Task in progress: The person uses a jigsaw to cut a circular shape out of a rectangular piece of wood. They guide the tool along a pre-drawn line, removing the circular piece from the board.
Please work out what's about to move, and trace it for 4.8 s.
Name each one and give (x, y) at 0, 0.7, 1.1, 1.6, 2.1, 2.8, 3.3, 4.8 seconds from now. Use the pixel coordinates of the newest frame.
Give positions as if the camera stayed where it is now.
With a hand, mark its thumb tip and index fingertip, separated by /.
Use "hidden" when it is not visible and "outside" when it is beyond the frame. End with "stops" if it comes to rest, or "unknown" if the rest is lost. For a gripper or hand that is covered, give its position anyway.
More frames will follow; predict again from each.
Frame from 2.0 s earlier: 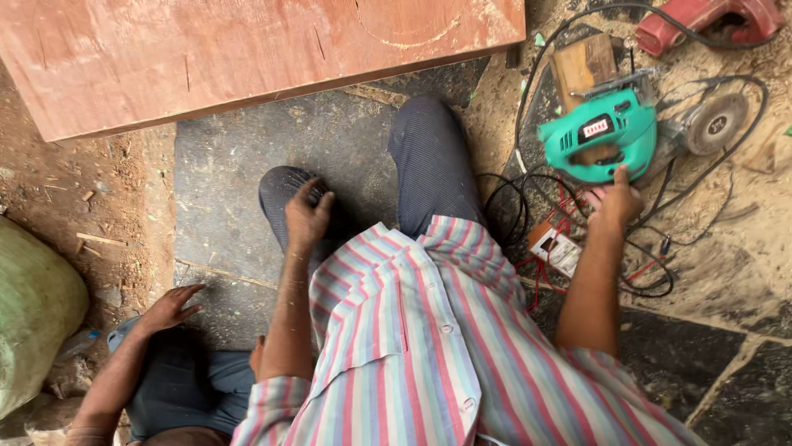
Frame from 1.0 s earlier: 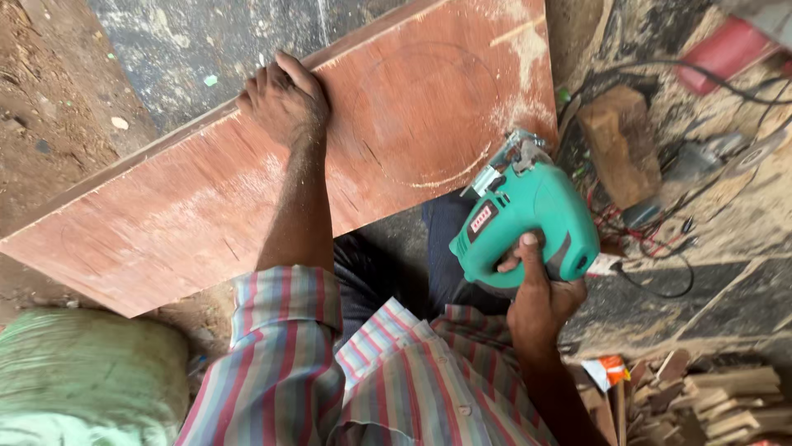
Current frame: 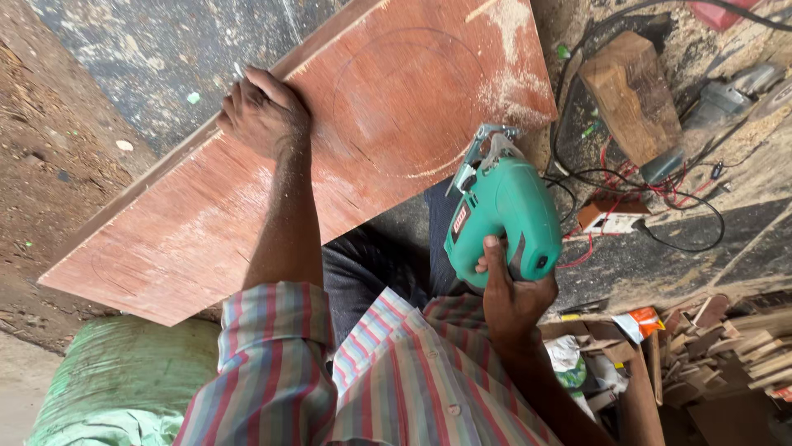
green electric jigsaw: (502, 211) (489, 220) (480, 196) (489, 176) (498, 177) (499, 159) (507, 147) (498, 123)
long reddish plywood box: (309, 159) (312, 161) (307, 166) (317, 150) (324, 144) (319, 146) (320, 148) (293, 159)
left hand: (247, 71)/(268, 83) (250, 72)/(269, 83) (245, 78)/(260, 89) (243, 83)/(266, 95) (247, 86)/(269, 97) (248, 91)/(269, 100) (256, 93)/(278, 102) (281, 99)/(294, 110)
right hand: (492, 240)/(501, 236) (472, 250)/(479, 247) (469, 214)/(477, 214) (472, 211)/(485, 210) (482, 216)/(495, 212) (488, 204)/(506, 190) (502, 195)/(520, 180) (513, 169)/(533, 157)

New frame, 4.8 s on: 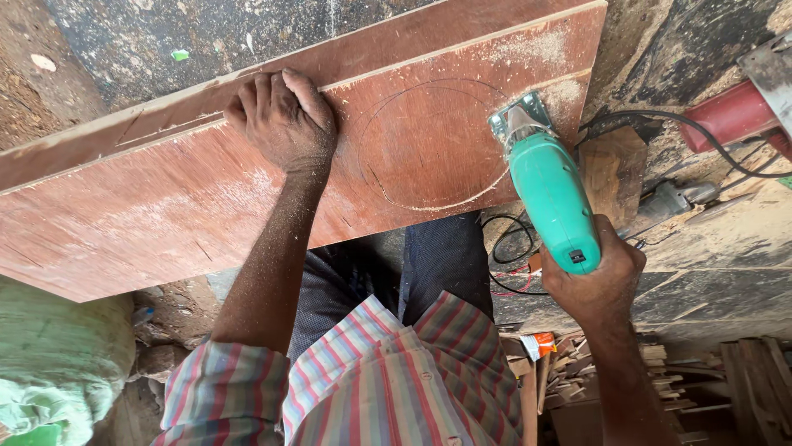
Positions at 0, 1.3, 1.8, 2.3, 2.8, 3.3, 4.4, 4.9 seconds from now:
green electric jigsaw: (544, 183) (549, 168) (548, 160) (545, 151) (538, 149) (548, 148) (533, 135) (516, 113)
long reddish plywood box: (297, 161) (257, 158) (232, 173) (203, 195) (175, 208) (159, 220) (164, 227) (166, 230)
left hand: (286, 71)/(295, 80) (302, 75)/(310, 84) (305, 77)/(314, 87) (308, 79)/(314, 83) (316, 80)/(316, 79) (330, 84)/(320, 72) unknown
right hand: (547, 237)/(572, 235) (553, 225)/(579, 202) (556, 218)/(582, 199) (553, 212)/(581, 185) (554, 206)/(576, 182) (573, 207)/(586, 187) (557, 195)/(567, 175) (561, 186)/(538, 135)

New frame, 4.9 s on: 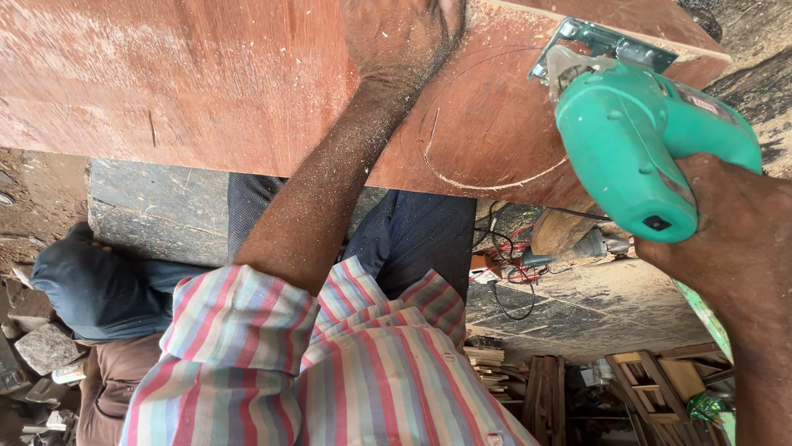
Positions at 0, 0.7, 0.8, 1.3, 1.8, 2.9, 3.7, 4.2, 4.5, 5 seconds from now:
green electric jigsaw: (639, 130) (619, 111) (626, 106) hidden hidden hidden hidden hidden hidden hidden
long reddish plywood box: (322, 87) (237, 143) (231, 197) hidden hidden hidden hidden hidden hidden hidden
left hand: outside/(432, 2) outside outside (531, 33)/outside outside unknown
right hand: (642, 208)/(668, 159) (637, 190)/(654, 153) (654, 193)/(675, 151) unknown

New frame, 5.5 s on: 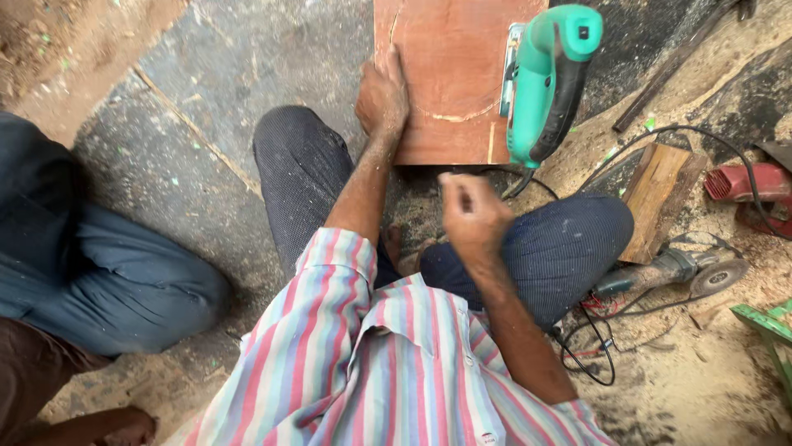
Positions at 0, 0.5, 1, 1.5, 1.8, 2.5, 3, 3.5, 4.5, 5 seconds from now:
green electric jigsaw: (547, 84) (547, 84) (547, 84) (504, 87) (491, 81) (501, 100) (501, 92) (507, 109) (508, 83) (513, 83)
long reddish plywood box: (455, 68) (449, 97) (431, 81) (428, 62) (417, 50) (412, 91) (405, 104) (399, 112) (410, 107) (419, 95)
left hand: (390, 53)/(369, 68) (375, 63)/(367, 72) (361, 69)/(348, 81) (364, 77)/(359, 91) (359, 85)/(359, 98) (360, 104)/(365, 128) (362, 109)/(368, 137) (364, 109)/(370, 139) (365, 112)/(371, 140) (366, 111)/(373, 134)
right hand: (451, 179)/(460, 180) (528, 190)/(526, 191) (605, 222)/(625, 189) (490, 86)/(504, 85) (485, 103)/(496, 105) (495, 127)/(507, 127) (498, 118)/(509, 114) (500, 136)/(512, 133) (507, 105)/(521, 97) (519, 102)/(532, 90)

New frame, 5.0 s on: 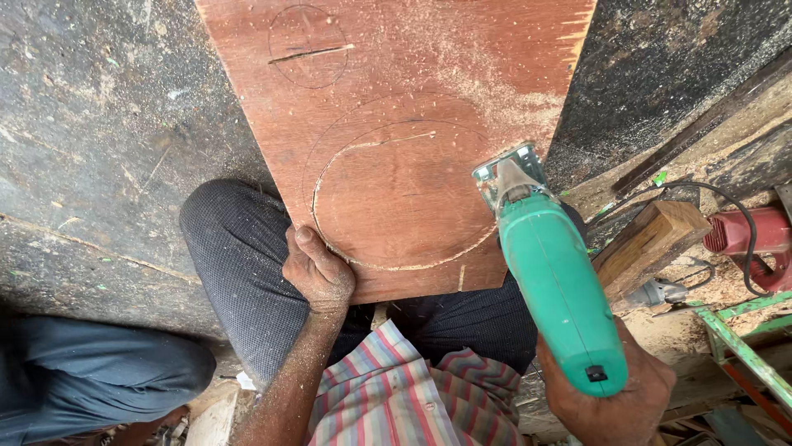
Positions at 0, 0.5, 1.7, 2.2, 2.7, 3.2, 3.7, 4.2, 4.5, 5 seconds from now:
green electric jigsaw: (551, 273) (569, 249) (625, 228) (644, 222) (656, 212) (688, 197) (697, 176) (708, 156) (696, 132) (696, 112)
long reddish plywood box: (398, 114) (409, 96) (456, 82) (483, 81) (483, 80) (497, 65) (486, 61) (485, 57) (481, 48) (464, 47)
left hand: (303, 227)/(320, 226) (304, 220)/(321, 213) (323, 211)/(324, 183) (336, 205)/(329, 180) (336, 205)/(329, 177) (346, 198)/(332, 173) (350, 192)/(332, 169) (356, 184)/(335, 162) stops
right hand: (545, 331)/(575, 302) (556, 320)/(590, 292) (606, 307)/(639, 273) (636, 318)/(679, 253) (645, 329)/(665, 269) (689, 352)/(692, 277) (675, 329)/(679, 247) (664, 304)/(654, 227) (658, 293)/(642, 217) (645, 283)/(617, 207)

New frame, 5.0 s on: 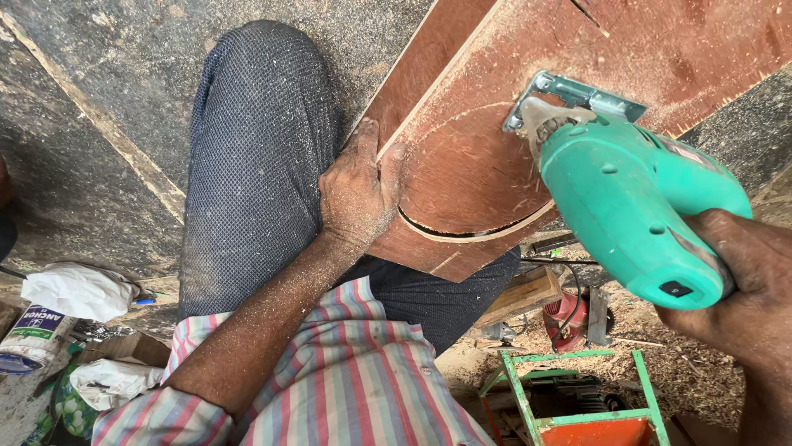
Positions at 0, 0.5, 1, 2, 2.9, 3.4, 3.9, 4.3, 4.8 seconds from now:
green electric jigsaw: (636, 192) (641, 181) (640, 167) (604, 122) (563, 426) (508, 401) (485, 396) (463, 391) (485, 404)
long reddish plywood box: (551, 77) (549, 70) (546, 72) (540, 53) (588, 95) outside (643, 189) outside (665, 1)
left hand: (396, 151)/(367, 123) (399, 148)/(372, 123) (400, 143)/(372, 117) (396, 111)/(372, 99) (450, 172)/(455, 98) (449, 153)/(452, 136) (351, 201)/(354, 187) (280, 83)/(271, 64) (297, 110)/(301, 54)
right hand: (647, 279)/(656, 216) (658, 262)/(657, 201) (650, 240)/(650, 191) (650, 166)/(658, 148) (549, 427)/(561, 435) (500, 393)/(508, 385) unknown

